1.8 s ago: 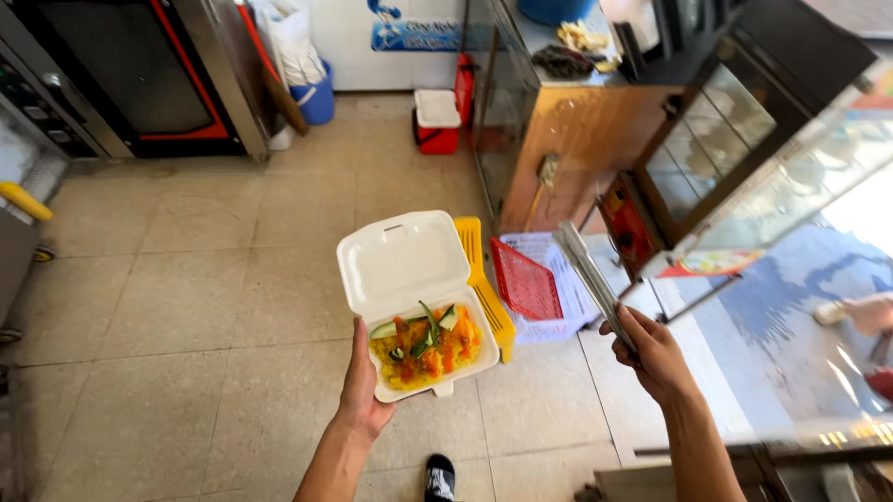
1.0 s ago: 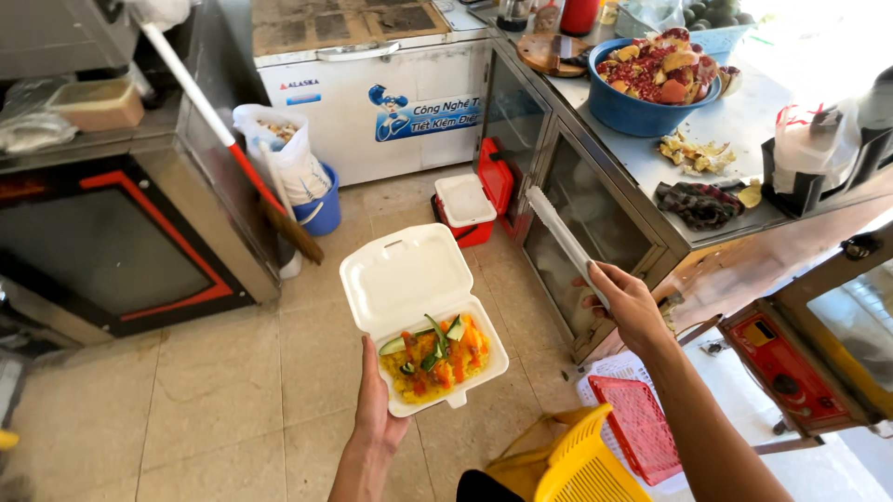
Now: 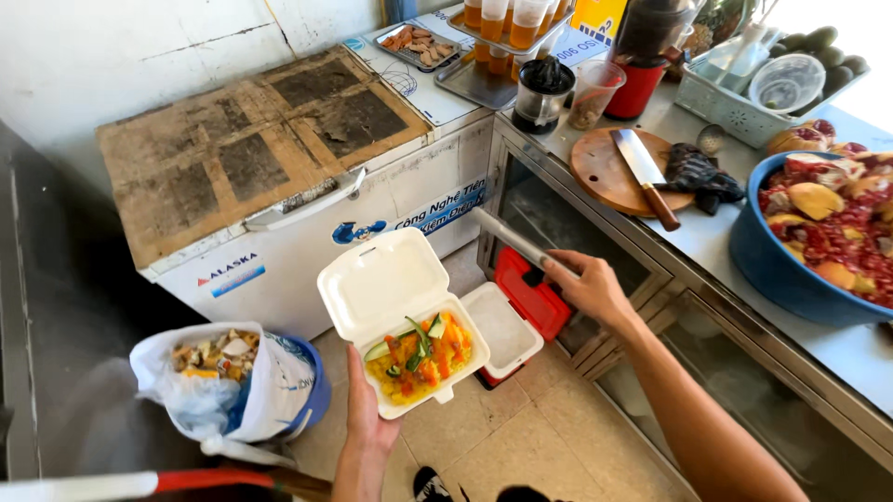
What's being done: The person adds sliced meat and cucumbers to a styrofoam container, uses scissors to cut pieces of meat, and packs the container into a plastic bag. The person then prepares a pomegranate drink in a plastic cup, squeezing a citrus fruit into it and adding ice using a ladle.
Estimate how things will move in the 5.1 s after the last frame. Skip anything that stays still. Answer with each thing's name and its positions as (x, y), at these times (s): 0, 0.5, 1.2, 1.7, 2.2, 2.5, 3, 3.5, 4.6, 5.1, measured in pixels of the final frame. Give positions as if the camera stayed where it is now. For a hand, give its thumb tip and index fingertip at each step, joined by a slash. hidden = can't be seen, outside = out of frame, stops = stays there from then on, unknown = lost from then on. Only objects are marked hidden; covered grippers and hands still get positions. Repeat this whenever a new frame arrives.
white styrofoam clamshell container: (402, 323) (335, 156) (379, 90) (400, 90) (434, 84) (443, 94) (459, 158) (482, 184) (417, 73) (372, 61)
metal tongs: (519, 244) (497, 170) (473, 74) (467, 65) (466, 85) (525, 217) (555, 325) (546, 327) (414, 120) (380, 97)
perforated metal tray of sliced meat: (417, 46) (417, 46) (417, 46) (417, 46) (417, 46) (417, 46) (417, 46) (417, 46) (417, 46) (459, 43)
pale slice of pork roll: hidden hidden (453, 57) (443, 42) (428, 105) (432, 119) (429, 173) (450, 193) (398, 94) (357, 80)
red cooler lid: (532, 293) (532, 293) (532, 293) (532, 293) (532, 293) (532, 293) (532, 293) (533, 306) (482, 291) (482, 291)
left hand: (352, 348)/(385, 328) (291, 166)/(325, 162) (345, 94)/(369, 96) (369, 92)/(393, 98) (404, 85)/(429, 92) (410, 91)/(435, 100) (428, 139)/(447, 158) (457, 160)/(472, 182) (381, 69)/(408, 78) (336, 55)/(361, 65)
right hand: (547, 261)/(546, 253) (506, 182)/(520, 182) (473, 81)/(485, 81) (475, 71)/(480, 77) (470, 93)/(484, 97) (530, 224)/(544, 233) (551, 328)/(556, 336) (551, 327)/(539, 342) (448, 139)/(449, 140) (482, 92)/(484, 101)

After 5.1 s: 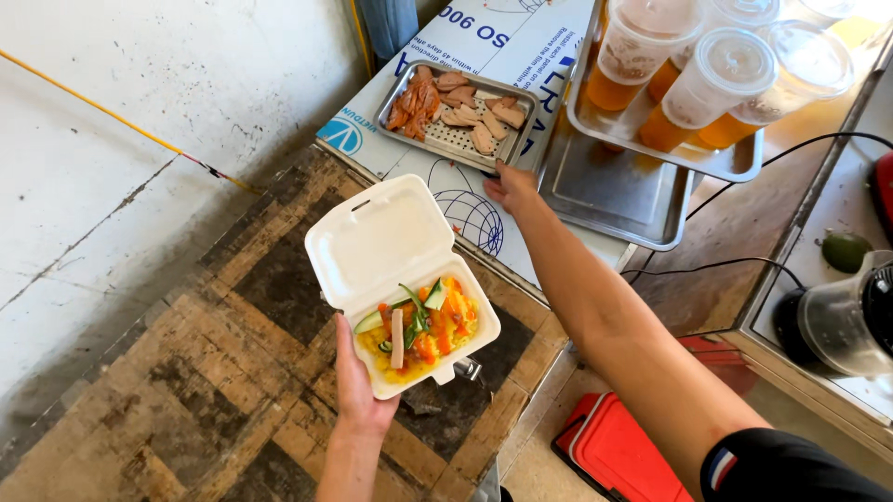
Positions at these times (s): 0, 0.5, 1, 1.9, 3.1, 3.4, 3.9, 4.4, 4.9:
white styrofoam clamshell container: (402, 286) (523, 267) outside outside outside outside outside outside outside
metal tongs: (465, 367) (531, 379) outside outside outside outside outside outside outside
perforated metal tray of sliced meat: (455, 116) (513, 164) (809, 482) outside hidden outside outside outside outside
pale slice of pork roll: (398, 337) (487, 318) outside outside outside outside outside outside outside
left hand: (340, 317)/(380, 293) (436, 274)/(474, 264) outside outside outside outside outside outside outside
right hand: (496, 162)/(498, 169) (550, 266)/(560, 257) outside outside outside outside outside outside outside

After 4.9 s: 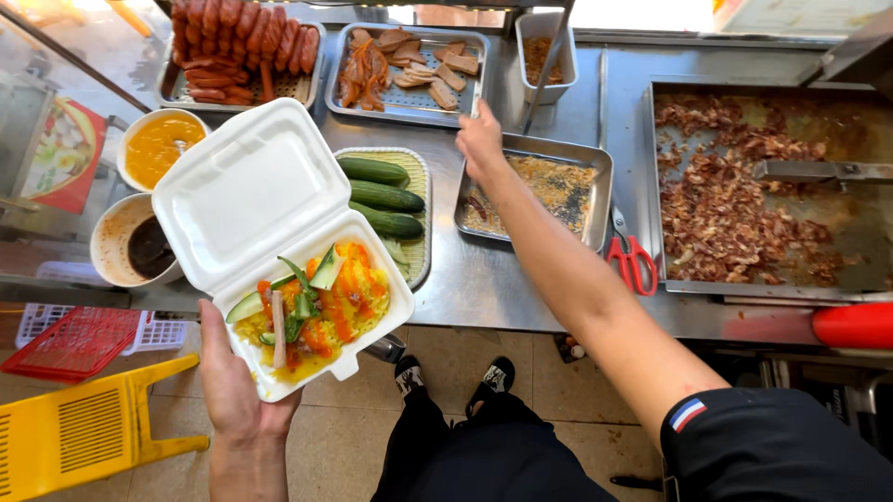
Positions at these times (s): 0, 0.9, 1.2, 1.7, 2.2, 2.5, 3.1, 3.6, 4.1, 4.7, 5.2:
white styrofoam clamshell container: (280, 248) (530, 250) (562, 269) (514, 280) (513, 295) stops
metal tongs: (385, 347) (547, 352) (618, 313) (734, 250) (736, 267) stops
perforated metal tray of sliced meat: (407, 74) (407, 105) stops
pale slice of pork roll: (278, 329) (503, 299) (534, 313) (498, 320) (479, 330) stops
red-handled scissors: (628, 254) (628, 254) (628, 254) (628, 254) (654, 296) (638, 290) (638, 241) (654, 310) (670, 303) stops
red sausage strips: hidden hidden hidden hidden hidden hidden (222, 136) (375, 160) (661, 207) (791, 332) (609, 281)
left hand: (202, 301)/(250, 260) (463, 254)/(507, 247) (497, 269)/(534, 269) (453, 288)/(488, 288) (445, 282)/(439, 292) (330, 197)/(327, 201) (200, 140)/(218, 123) (218, 118)/(217, 102) (657, 194)/(668, 181) (787, 315)/(785, 306) (583, 283)/(584, 274)
right hand: (462, 116)/(474, 97) (566, 296)/(545, 286) (591, 318)/(578, 313) (732, 282)/(762, 273) (629, 320)/(651, 282) (643, 310)/(656, 266) (658, 286)/(681, 250) (651, 342)/(679, 308) (793, 365)/(791, 356) (818, 443)/(808, 429) (807, 413)/(793, 401)

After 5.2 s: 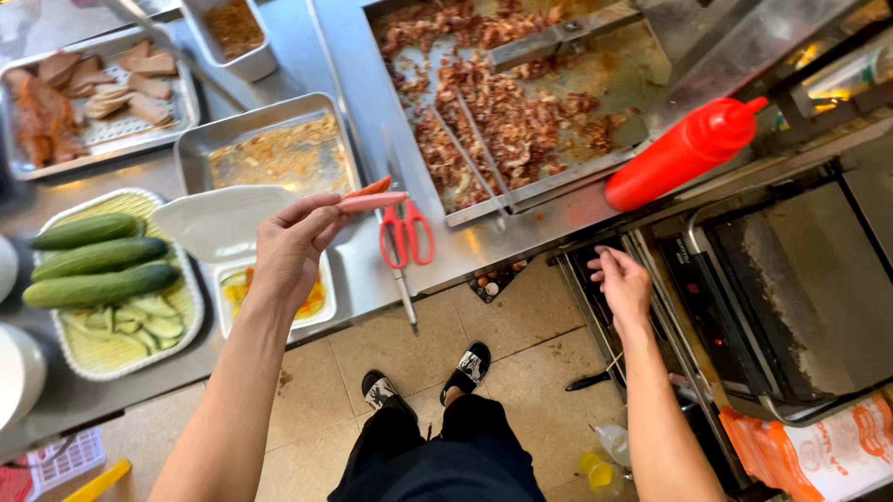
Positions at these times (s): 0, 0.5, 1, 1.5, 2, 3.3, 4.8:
white styrofoam clamshell container: (244, 257) (244, 257) (244, 257) (244, 257) (244, 257) (244, 257) (148, 268)
metal tongs: (474, 156) (474, 156) (474, 156) (474, 156) (474, 156) (474, 156) (518, 124)
pale slice of pork roll: (266, 289) (266, 289) (266, 289) (266, 289) (266, 289) (266, 289) (157, 336)
red-handled scissors: (402, 219) (401, 216) (377, 354) (286, 395) (286, 393) (345, 296) (443, 262)
red sausage strips: (368, 197) (236, 281) (225, 277) (258, 310) (247, 312) (271, 296) (174, 299)
left hand: (330, 210)/(334, 199) (203, 301)/(202, 283) (189, 304)/(188, 284) (216, 325)/(226, 311) (222, 332)/(234, 320) (201, 307)/(239, 305) (91, 329)/(149, 279)
right hand: (606, 250)/(599, 243) (406, 236)/(419, 205) (366, 341)/(370, 331) (275, 399)/(286, 397) (272, 400)/(274, 404) (306, 308)/(323, 284) (529, 171)/(553, 155)

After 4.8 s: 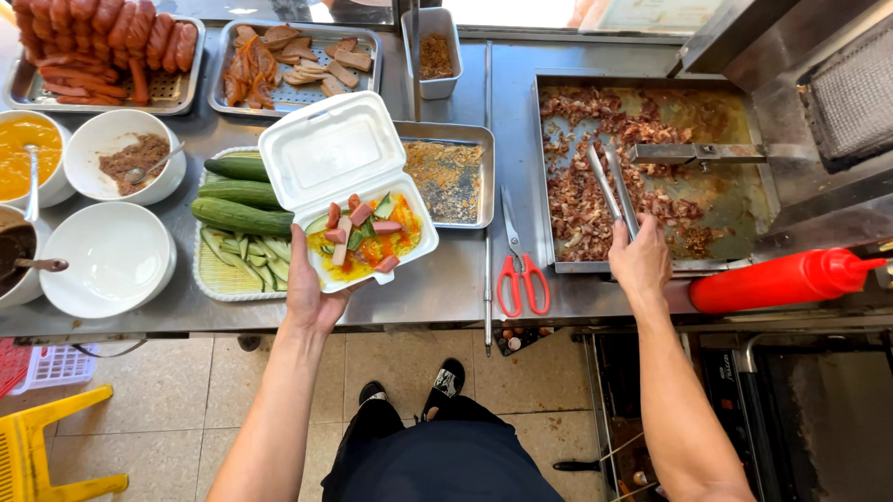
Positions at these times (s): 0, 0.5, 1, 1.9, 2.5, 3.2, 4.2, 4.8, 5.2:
white styrofoam clamshell container: (347, 192) (374, 189) (354, 198) (196, 219) (87, 196) (45, 135) (78, 139) (82, 141) (67, 144)
metal tongs: (614, 188) (618, 204) (449, 279) (248, 293) (90, 259) outside outside outside outside
pale slice of pork roll: (342, 243) (368, 239) (350, 247) (199, 268) (83, 252) (50, 199) (76, 201) (76, 203) (66, 208)
red sausage strips: (361, 220) (385, 220) (367, 226) (212, 242) (101, 224) (63, 169) (95, 171) (93, 174) (83, 177)
left hand: (292, 223)/(341, 202) (320, 218)/(368, 201) (295, 226)/(350, 205) (135, 259)/(198, 224) (18, 237)/(85, 203) outside/(44, 150) (9, 192)/(73, 155) (8, 191)/(77, 157) outside/(67, 161)
right hand: (618, 224)/(638, 219) (628, 229)/(644, 213) (512, 292)/(490, 258) (352, 300)/(334, 264) (228, 274)/(219, 221) outside outside outside outside

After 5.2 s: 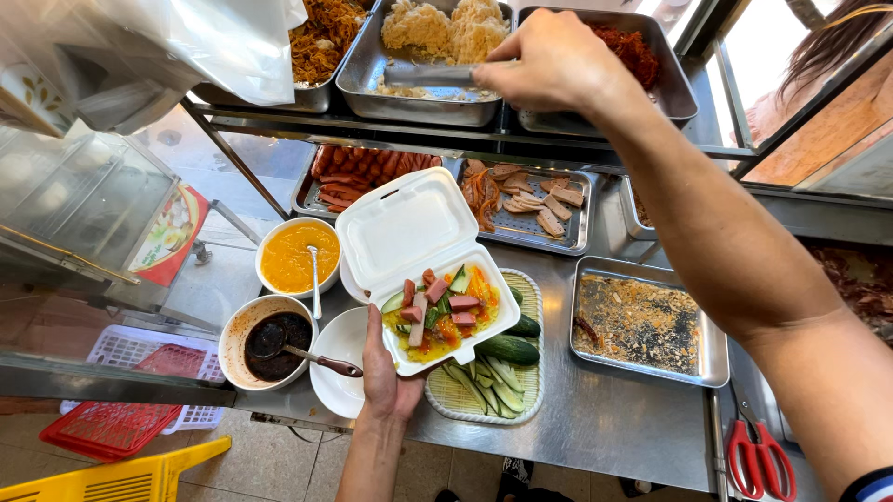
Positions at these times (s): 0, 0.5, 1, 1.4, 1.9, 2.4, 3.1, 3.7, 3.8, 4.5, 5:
white styrofoam clamshell container: (426, 269) (425, 277) (437, 259) (435, 265) (426, 262) (415, 270) (424, 268) (617, 314) (653, 328) (754, 346) (821, 343)
metal tongs: (440, 75) (503, 75) (574, 272) (578, 273) (543, 271) (496, 69) (471, 59) (808, 403) (823, 431) outside outside
red sausage strips: (438, 297) (438, 300) (452, 285) (453, 288) (443, 295) (429, 290) (437, 292) (619, 349) (657, 362) (759, 379) (826, 372)
clump of pale pork floss: (396, 81) (407, 67) (449, 316) (450, 319) (442, 309) (427, 311) (434, 311) (601, 367) (630, 377) (718, 393) (789, 388)
left hand: (374, 307)/(416, 280) (376, 308)/(417, 283) (387, 294)/(431, 268) (384, 299)/(429, 271) (374, 298)/(420, 268) (363, 310)/(407, 278) (369, 305)/(412, 275) (556, 333)/(605, 326) (593, 342)/(642, 339) (702, 361)/(738, 355) (767, 352)/(806, 348)
right hand: (481, 77)/(495, 63) (560, 92)/(555, 64) (617, 298)/(602, 263) (623, 296)/(621, 266) (589, 292)/(579, 259) (535, 77)/(540, 47) (518, 64)/(519, 46) (874, 454)/(857, 402) outside/(889, 439) outside outside

